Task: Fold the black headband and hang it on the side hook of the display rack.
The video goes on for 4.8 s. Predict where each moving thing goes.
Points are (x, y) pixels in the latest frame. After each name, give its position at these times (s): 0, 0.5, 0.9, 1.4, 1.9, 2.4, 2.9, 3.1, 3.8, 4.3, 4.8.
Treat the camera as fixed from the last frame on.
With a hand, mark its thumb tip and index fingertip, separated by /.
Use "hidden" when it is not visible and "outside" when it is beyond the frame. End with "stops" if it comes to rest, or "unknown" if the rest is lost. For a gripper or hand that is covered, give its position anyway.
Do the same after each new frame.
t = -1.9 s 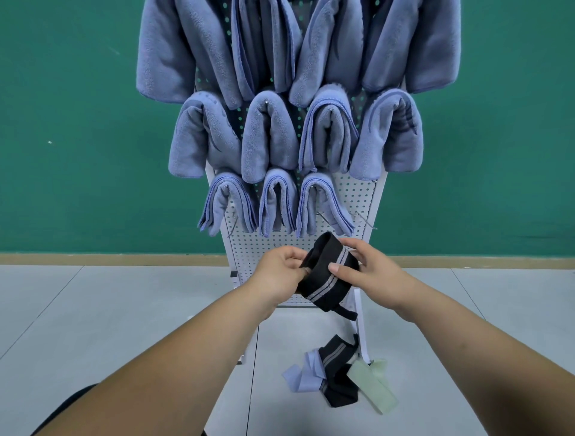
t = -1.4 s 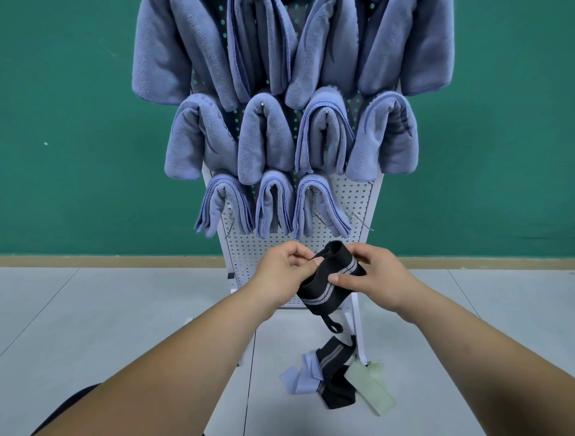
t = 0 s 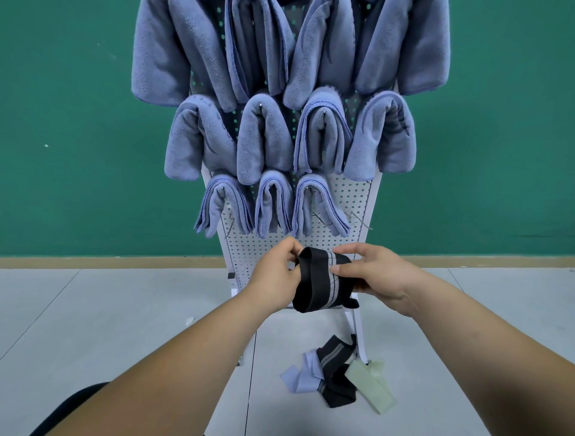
black headband with grey stripes: (323, 280) (351, 267) (344, 267) (384, 251) (383, 217) (370, 201) (367, 196) (369, 200) (365, 201) (364, 206) (364, 206)
left hand: (302, 264)/(304, 262) (324, 242)/(320, 247) (332, 243)/(333, 228) (364, 216)/(357, 211) (365, 208)/(368, 198) (356, 191)/(357, 179) (360, 200)/(356, 193) (361, 192)/(358, 188) (363, 222)/(352, 202) (321, 338)/(320, 312) (295, 399)/(292, 375)
right hand: (332, 270)/(333, 253) (349, 257)/(358, 241) (382, 261)/(362, 247) (404, 232)/(388, 218) (396, 203)/(389, 197) (385, 187)/(379, 178) (375, 191)/(369, 173) (378, 189)/(372, 178) (370, 215)/(386, 196) (363, 329)/(362, 299) (326, 405)/(323, 379)

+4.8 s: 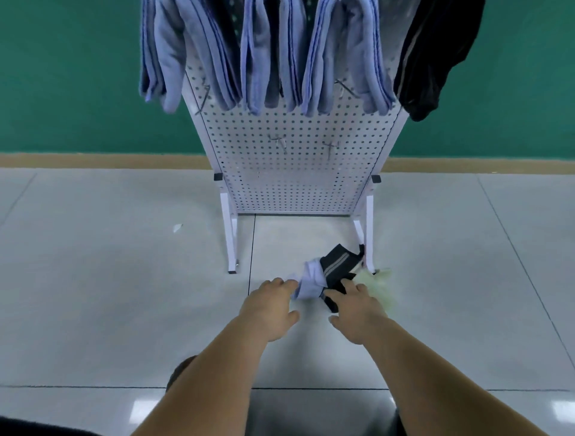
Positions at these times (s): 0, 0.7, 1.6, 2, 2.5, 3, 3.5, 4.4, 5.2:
black headband with grey stripes: (340, 269) (339, 291) (326, 206) (300, 190) (314, 219) (311, 232) (331, 189) (349, 201) (326, 227)
left hand: (298, 311)/(294, 288) (310, 294)/(308, 276) (326, 160)/(307, 164) (280, 155)/(274, 168) (240, 188)/(245, 184) (270, 237)/(263, 226) (303, 197)/(311, 199) (326, 181)/(317, 169) (329, 187)/(338, 173)
right hand: (330, 315)/(327, 290) (358, 275)/(348, 273) (380, 182)/(405, 165) (310, 280)/(317, 239) (390, 223)/(388, 217) (384, 179)/(389, 170) (369, 155)/(388, 139) (363, 191)/(345, 156) (334, 206)/(367, 189)

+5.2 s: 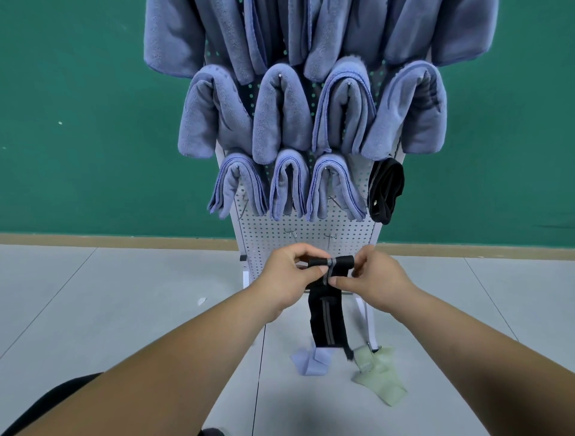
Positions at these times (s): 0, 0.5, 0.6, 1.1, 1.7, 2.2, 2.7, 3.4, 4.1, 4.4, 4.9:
black headband with grey stripes: (329, 301) (337, 270) (333, 277) (322, 288) (328, 287) (329, 286) (331, 274) (330, 286) (317, 283) (287, 286) (283, 280)
left hand: (324, 268)/(329, 259) (327, 278)/(321, 281) (323, 277)/(315, 281) (314, 270)/(309, 254) (329, 278)/(325, 261) (329, 283)/(324, 278) (310, 268)/(322, 274) (310, 270)/(324, 260) (309, 253)/(310, 252) (282, 250)/(280, 251) (283, 251)/(289, 252)
right hand: (329, 282)/(352, 270) (340, 258)/(344, 249) (341, 254)/(347, 247) (329, 305)/(323, 282) (338, 278)/(338, 272) (334, 276)/(338, 264) (350, 270)/(345, 253) (327, 276)/(328, 257) (321, 266)/(324, 252) (301, 275)/(294, 252) (287, 254)/(290, 242)

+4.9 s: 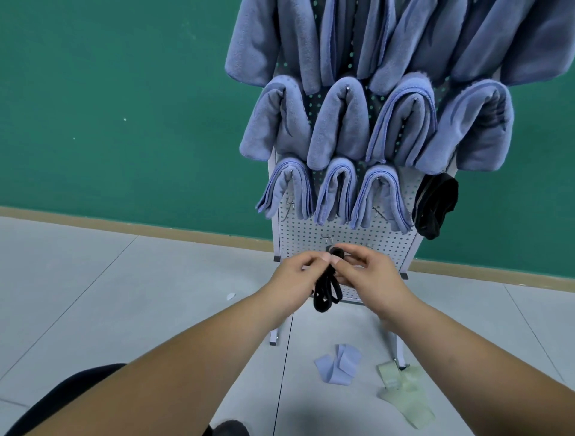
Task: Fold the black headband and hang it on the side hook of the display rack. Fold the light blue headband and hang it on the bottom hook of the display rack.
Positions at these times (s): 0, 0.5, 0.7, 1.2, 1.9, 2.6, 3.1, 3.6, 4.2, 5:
black headband with grey stripes: (327, 283) (320, 283) (308, 283) (286, 240) (287, 222) (285, 223) (286, 226) (285, 232) stops
left hand: (330, 255)/(333, 257) (321, 271)/(315, 256) (298, 276)/(297, 267) (263, 233)/(273, 223) (268, 220)/(275, 222) (279, 244)/(285, 218) (288, 242)/(287, 230) (278, 260)/(262, 241) (330, 353)/(324, 325) (341, 388)/(337, 368)
right hand: (332, 259)/(334, 247) (332, 256)/(319, 248) (317, 258)/(304, 253) (302, 238)/(301, 226) (299, 226)/(299, 230) (287, 229)/(293, 233) (288, 232)/(303, 222) (298, 240)/(315, 225) (368, 341)/(367, 312) (365, 397)/(365, 374)

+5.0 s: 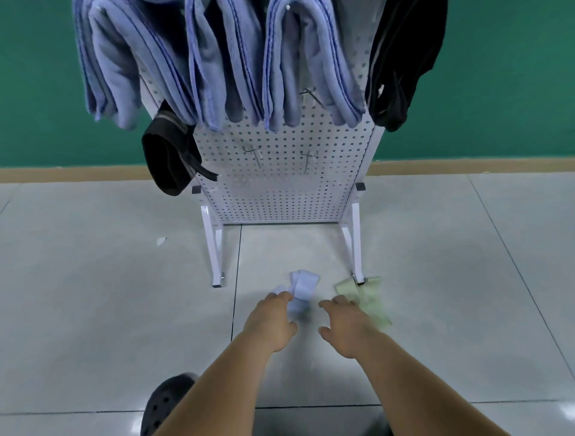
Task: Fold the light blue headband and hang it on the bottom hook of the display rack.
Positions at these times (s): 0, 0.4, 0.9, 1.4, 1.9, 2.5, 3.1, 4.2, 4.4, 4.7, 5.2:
light blue headband: (299, 290) (299, 290) (296, 289) (290, 265) (285, 225) (286, 232) (299, 255) (282, 237) (277, 229) (268, 224) (264, 197)
left hand: (294, 324)/(289, 302) (289, 322)/(284, 300) (288, 298)/(289, 273) (284, 259)/(273, 273) (237, 186)/(244, 188) (218, 243)/(212, 228) (278, 267)/(276, 259) (255, 247)/(259, 246) (250, 235)/(254, 244) (263, 230)/(252, 210) (259, 193)/(247, 193)
right hand: (320, 326)/(321, 301) (301, 321)/(298, 297) (306, 285)/(307, 282) (308, 249)/(304, 244) (281, 261)/(283, 246) (318, 252)/(310, 255) (304, 313)/(299, 258) (259, 252)/(268, 246) (256, 240)/(264, 233) (260, 223)/(264, 219) (260, 189)/(265, 189)

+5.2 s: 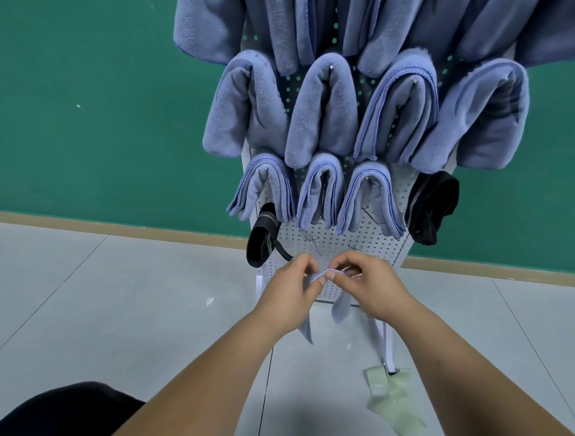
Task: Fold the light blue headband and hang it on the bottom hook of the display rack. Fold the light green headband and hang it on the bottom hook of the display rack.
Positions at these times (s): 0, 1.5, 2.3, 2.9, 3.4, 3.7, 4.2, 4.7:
light blue headband: (323, 278) (319, 220) (321, 221) (321, 223) (319, 243) stops
light green headband: (394, 402) (394, 402) (394, 402) (394, 402) (394, 402) (394, 402) (394, 402) (383, 391)
left hand: (326, 275)/(317, 274) (306, 224)/(307, 218) (311, 230)/(312, 214) (313, 226)/(316, 219) (316, 259)/(305, 248) (325, 340)/(321, 315) (351, 413)/(354, 382) (363, 407)/(364, 380)
right hand: (328, 273)/(331, 273) (338, 220)/(334, 208) (337, 223)/(333, 216) (329, 229)/(333, 232) (341, 275)/(349, 252) (370, 336)/(369, 311) (399, 425)/(408, 397) (390, 414)/(395, 385)

